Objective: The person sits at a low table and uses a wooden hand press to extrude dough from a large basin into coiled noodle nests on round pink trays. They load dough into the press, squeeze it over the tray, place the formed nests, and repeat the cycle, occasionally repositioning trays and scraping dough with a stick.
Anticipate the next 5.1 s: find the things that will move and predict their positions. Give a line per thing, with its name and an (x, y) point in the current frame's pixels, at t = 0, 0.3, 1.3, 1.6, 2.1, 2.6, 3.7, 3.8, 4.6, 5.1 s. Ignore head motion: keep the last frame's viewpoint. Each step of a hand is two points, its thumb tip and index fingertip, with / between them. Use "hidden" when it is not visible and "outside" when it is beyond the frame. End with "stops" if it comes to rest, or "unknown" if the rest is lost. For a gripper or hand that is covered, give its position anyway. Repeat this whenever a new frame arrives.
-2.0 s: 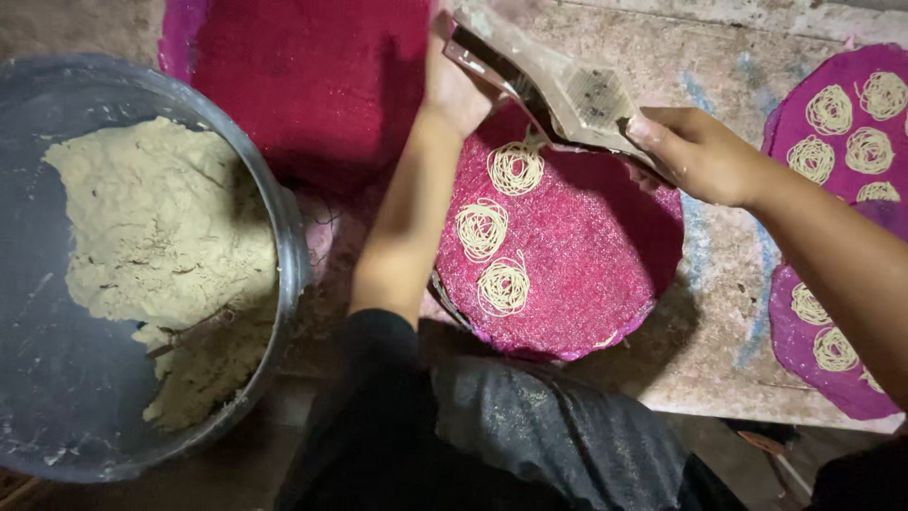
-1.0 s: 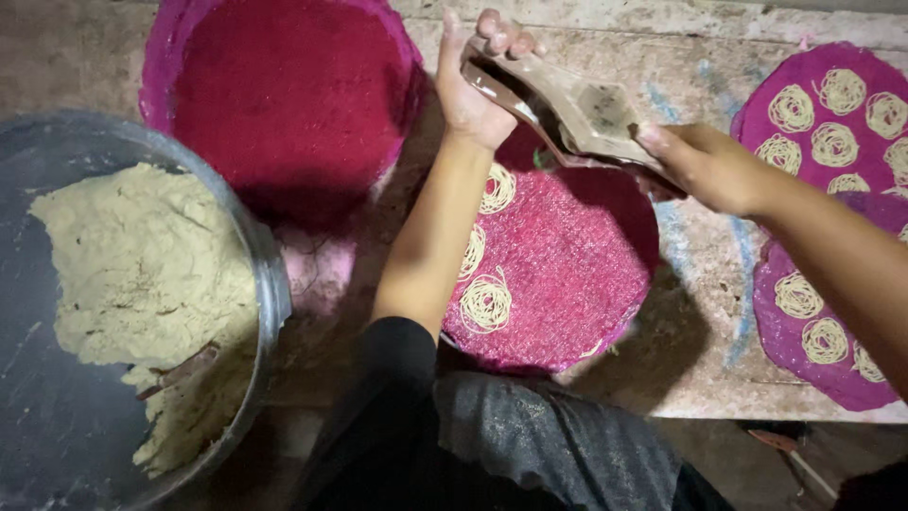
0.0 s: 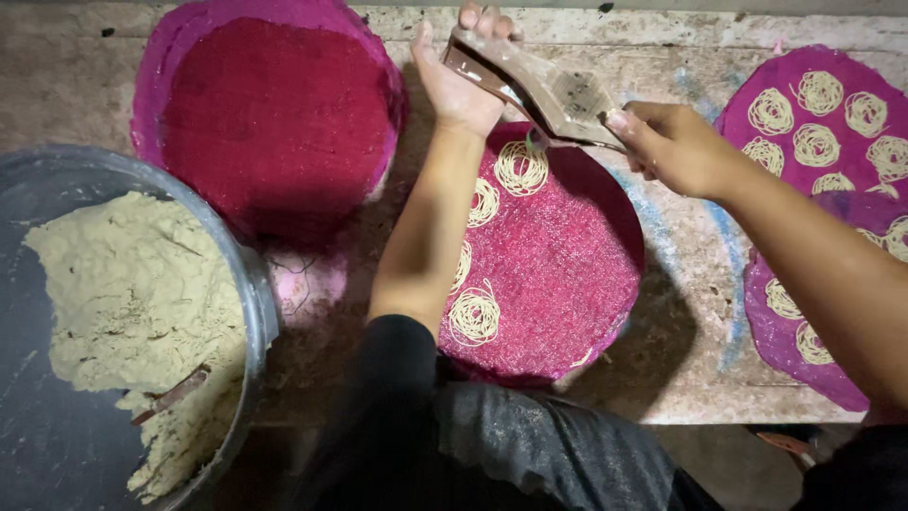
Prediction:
wooden hand press: (570, 102) (568, 104) (523, 215) (544, 211) (549, 198) (553, 183) (732, 282) (735, 279) outside (120, 428)
left hand: (428, 12)/(470, 26) (495, 59)/(534, 98) (378, 145)/(418, 172) (404, 145)/(435, 170) (407, 125)/(440, 150) (483, 182)/(508, 174) (464, 277)/(463, 276) (452, 285)/(451, 279) outside (85, 440)/(130, 407)
right hand: (617, 119)/(633, 152) (613, 121)/(623, 154) (572, 234)/(580, 241) (584, 222)/(590, 206) (597, 213)/(613, 231) (601, 203)/(604, 218) (750, 345)/(692, 323) (749, 347)/(695, 324) outside (200, 325)/(158, 344)

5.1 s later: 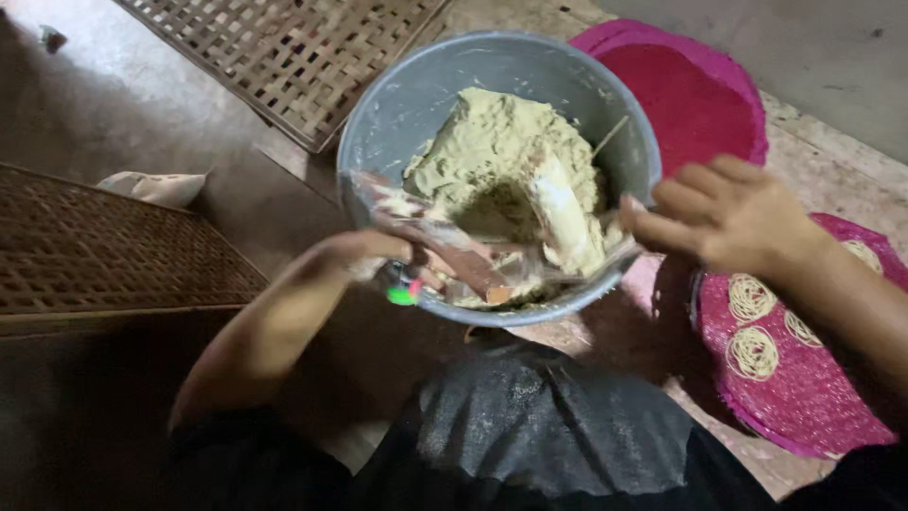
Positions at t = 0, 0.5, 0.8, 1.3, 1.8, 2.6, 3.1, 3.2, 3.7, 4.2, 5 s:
wooden hand press: (475, 255) (427, 196) (393, 196) (422, 218) (397, 159) (436, 176) (432, 181) (423, 185) (415, 185) (351, 192) (356, 194)
dough scraper stick: (508, 249) (518, 238) (525, 231) (555, 134) (541, 205) (530, 145) (548, 108) (570, 93) (565, 165) (557, 206) (504, 223)
left hand: (416, 249)/(439, 250) (432, 235)/(443, 221) (397, 231)/(414, 216) (416, 254)/(429, 247) (413, 196)/(425, 184) (459, 195)/(456, 143) (461, 205)/(404, 122) (455, 206)/(402, 127) (439, 201)/(413, 138) (372, 216)/(356, 160) (391, 217)/(374, 179)
right hand: (651, 219)/(621, 212) (520, 261)/(517, 226) (577, 235)/(560, 219) (615, 182)/(592, 139) (556, 209)/(534, 183) (559, 184)/(553, 144) (589, 156)/(578, 109) (616, 130)/(601, 105) (612, 179)/(591, 167) (647, 222)/(608, 201) (548, 255)/(532, 229)

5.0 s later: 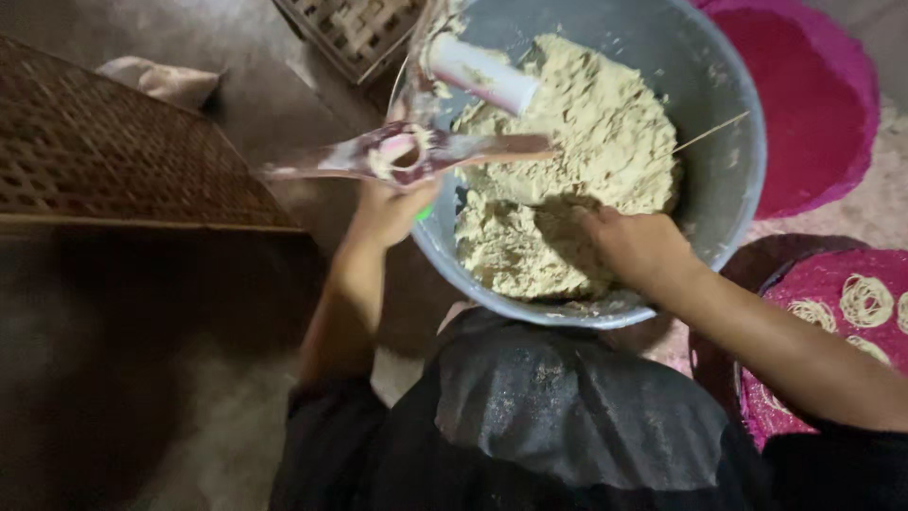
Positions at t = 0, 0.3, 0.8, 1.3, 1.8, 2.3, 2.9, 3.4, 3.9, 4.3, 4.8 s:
wooden hand press: (402, 149) (428, 166) (451, 168) (480, 175) (451, 114) (465, 116) (487, 175) (482, 177) (472, 164) (506, 173) (470, 155)
dough scraper stick: (560, 207) (583, 220) (632, 250) (585, 204) (531, 228) (538, 205) (636, 181) (609, 210) (625, 179) (590, 207) (623, 190)
left hand: (436, 182)/(424, 133) (461, 185)/(452, 161) (478, 186)/(453, 111) (503, 202)/(513, 155) (499, 146)/(481, 82) (496, 133)/(434, 44) (524, 190)/(518, 143) (506, 197)/(507, 123) (508, 187)/(497, 116) (517, 196)/(519, 132) (491, 170)/(502, 134)
right hand: (600, 250)/(587, 217) (594, 278)/(568, 257) (705, 279)/(648, 245) (628, 239)/(602, 208) (574, 265)/(551, 226) (576, 245)/(541, 194) (672, 181)/(661, 172) (686, 241)/(662, 205) (724, 210)/(712, 191) (633, 232)/(632, 217) (665, 224)/(648, 192)

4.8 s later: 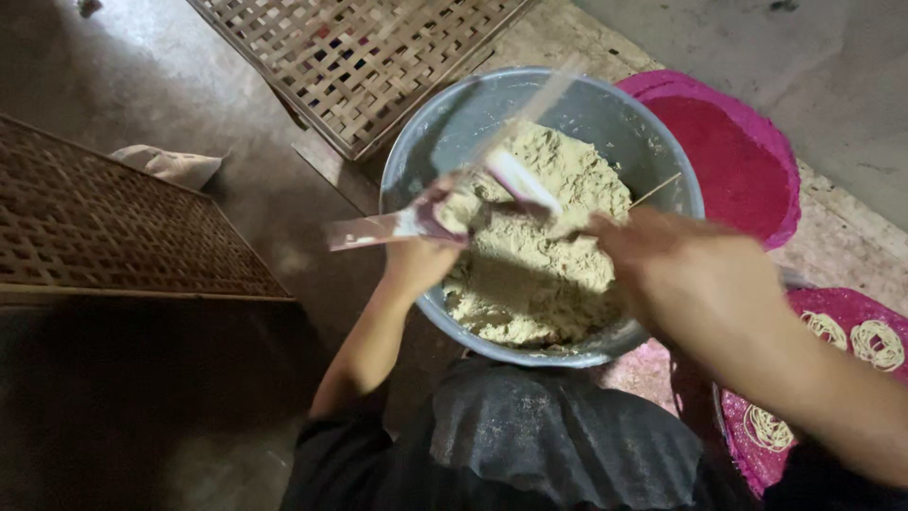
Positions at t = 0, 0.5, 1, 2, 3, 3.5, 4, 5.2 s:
wooden hand press: (448, 213) (399, 186) (448, 194) (476, 228) (378, 159) (558, 249) (538, 250) outside
round pink mesh tray: (820, 390) (820, 390) (820, 390) (820, 390) (820, 390) (820, 390) (820, 390) (791, 372)
dough scraper stick: (575, 230) (532, 234) (534, 206) (529, 237) (508, 253) hidden hidden (524, 285)
left hand: (467, 225)/(474, 194) (428, 198)/(420, 175) (472, 204)/(460, 160) (483, 252)/(486, 197) (412, 186)/(413, 184) (535, 286)/(537, 238) (516, 286)/(526, 236) (667, 329)/(681, 287)
right hand: (611, 255)/(595, 230) (581, 291)/(549, 234) (570, 254)/(549, 215) (594, 268)/(553, 228) (556, 277)/(539, 245) (673, 212)/(732, 82) (583, 291)/(616, 191) outside

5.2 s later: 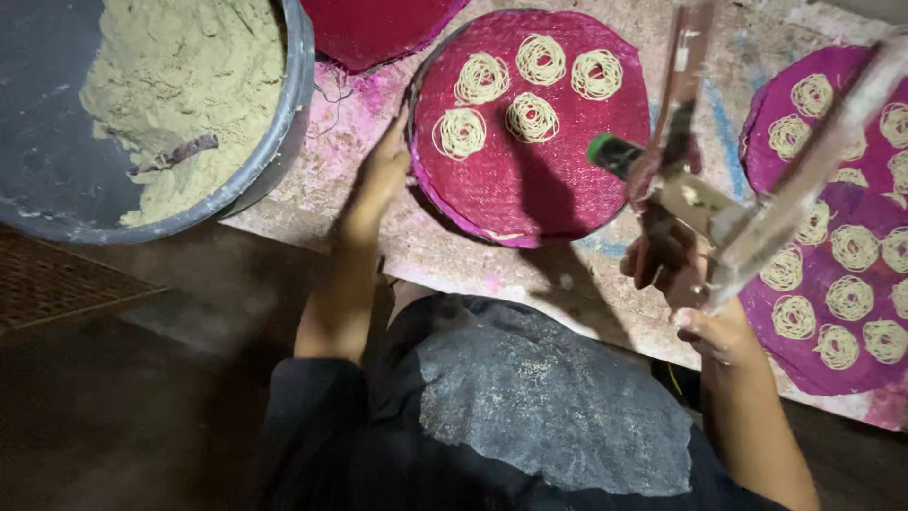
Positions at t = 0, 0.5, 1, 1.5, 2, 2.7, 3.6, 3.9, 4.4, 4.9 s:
wooden hand press: (709, 213) (557, 209) (596, 163) (575, 149) (578, 142) (624, 133) (713, 225) (724, 226) (709, 215) (717, 219)
left hand: (411, 139)/(402, 89) (403, 100)/(485, 37) (441, 69)/(478, 18) (428, 40)/(470, 29) (441, 8)/(476, 19) (464, 206)/(483, 168) (525, 186)/(516, 161) (526, 184)/(520, 180) (486, 172)/(508, 152) (523, 207)/(532, 198)
right hand: (675, 323)/(657, 219) (622, 260)/(564, 269) (684, 214)/(645, 230) (628, 205)/(625, 241) (635, 195)/(628, 210) (673, 178)/(629, 201) (753, 304)/(675, 281) (764, 310)/(677, 261) (747, 290)/(663, 228) (750, 295)/(664, 271)

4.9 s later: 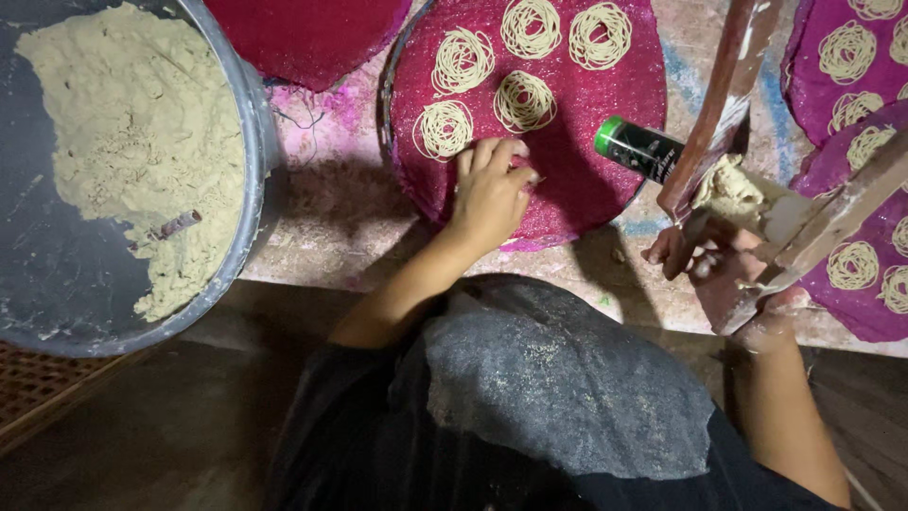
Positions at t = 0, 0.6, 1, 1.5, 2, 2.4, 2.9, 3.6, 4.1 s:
wooden hand press: (755, 196) (619, 203) (621, 152) (615, 150) (632, 137) (665, 114) (685, 121) (659, 76) (684, 68)
left hand: (526, 195)/(534, 183) (476, 81)/outside (468, 42)/(514, 27) (458, 30)/(503, 28) (530, 15)/(564, 36) (524, 171)/(544, 136) outside outside outside
right hand: (800, 292)/(694, 256) (690, 227)/(635, 245) (688, 201)/(673, 217) (679, 191)/(665, 210) (682, 179)/(668, 194) (718, 160)/(686, 186) (757, 149)/(693, 198) (709, 107)/(699, 160) (732, 97)/(723, 141)

